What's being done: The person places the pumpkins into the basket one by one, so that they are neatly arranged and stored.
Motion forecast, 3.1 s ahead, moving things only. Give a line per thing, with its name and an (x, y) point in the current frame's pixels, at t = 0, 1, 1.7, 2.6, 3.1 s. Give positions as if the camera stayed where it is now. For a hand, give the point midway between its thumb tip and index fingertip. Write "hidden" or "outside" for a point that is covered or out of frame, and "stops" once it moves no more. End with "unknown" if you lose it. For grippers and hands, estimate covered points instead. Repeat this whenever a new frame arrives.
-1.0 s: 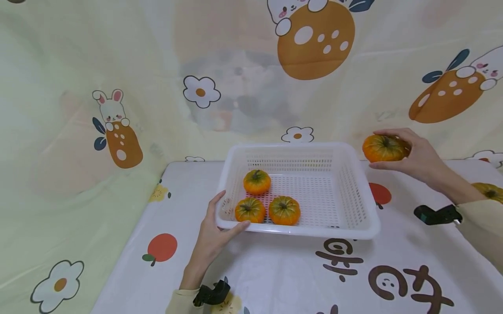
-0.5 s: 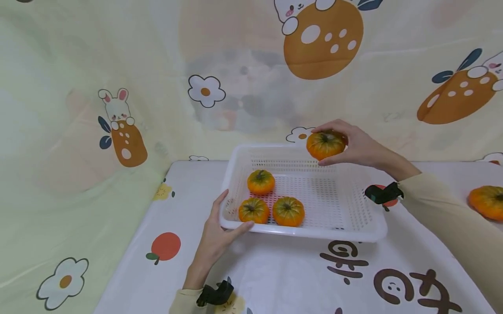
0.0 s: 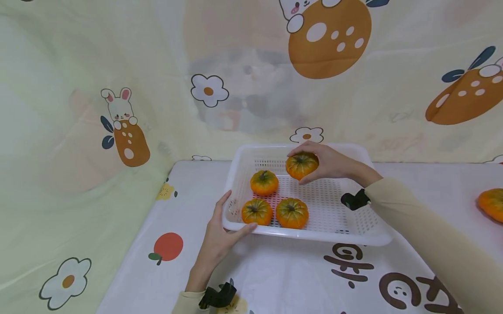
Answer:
orange pumpkin with green top: (302, 166) (290, 182) (288, 182) (290, 183) (294, 185)
right hand: (300, 170) (291, 186) (289, 185) (292, 182) (308, 179)

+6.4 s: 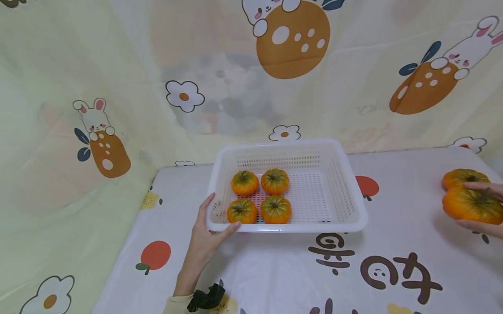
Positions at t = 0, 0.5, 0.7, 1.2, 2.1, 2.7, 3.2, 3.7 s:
orange pumpkin with green top: (472, 205) (367, 176) (340, 169) (308, 182) (302, 199) (303, 201) (309, 204) (309, 204)
right hand: (454, 193) (364, 177) (338, 172) (306, 185) (302, 205) (303, 206) (303, 206) (306, 192)

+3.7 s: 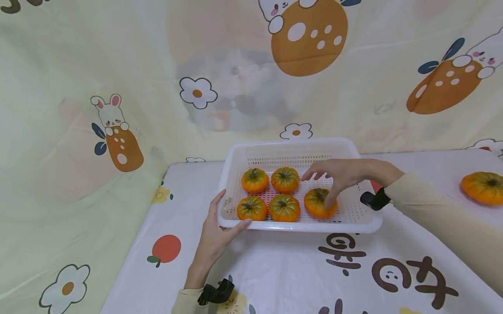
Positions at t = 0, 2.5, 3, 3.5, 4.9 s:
orange pumpkin with green top: (484, 188) hidden hidden hidden (310, 150)

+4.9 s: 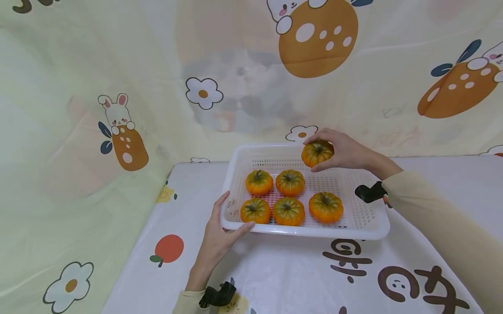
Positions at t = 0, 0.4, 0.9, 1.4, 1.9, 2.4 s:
orange pumpkin with green top: (317, 154) (316, 168) (316, 176) (317, 179) stops
right hand: (314, 158) (314, 172) (315, 178) stops

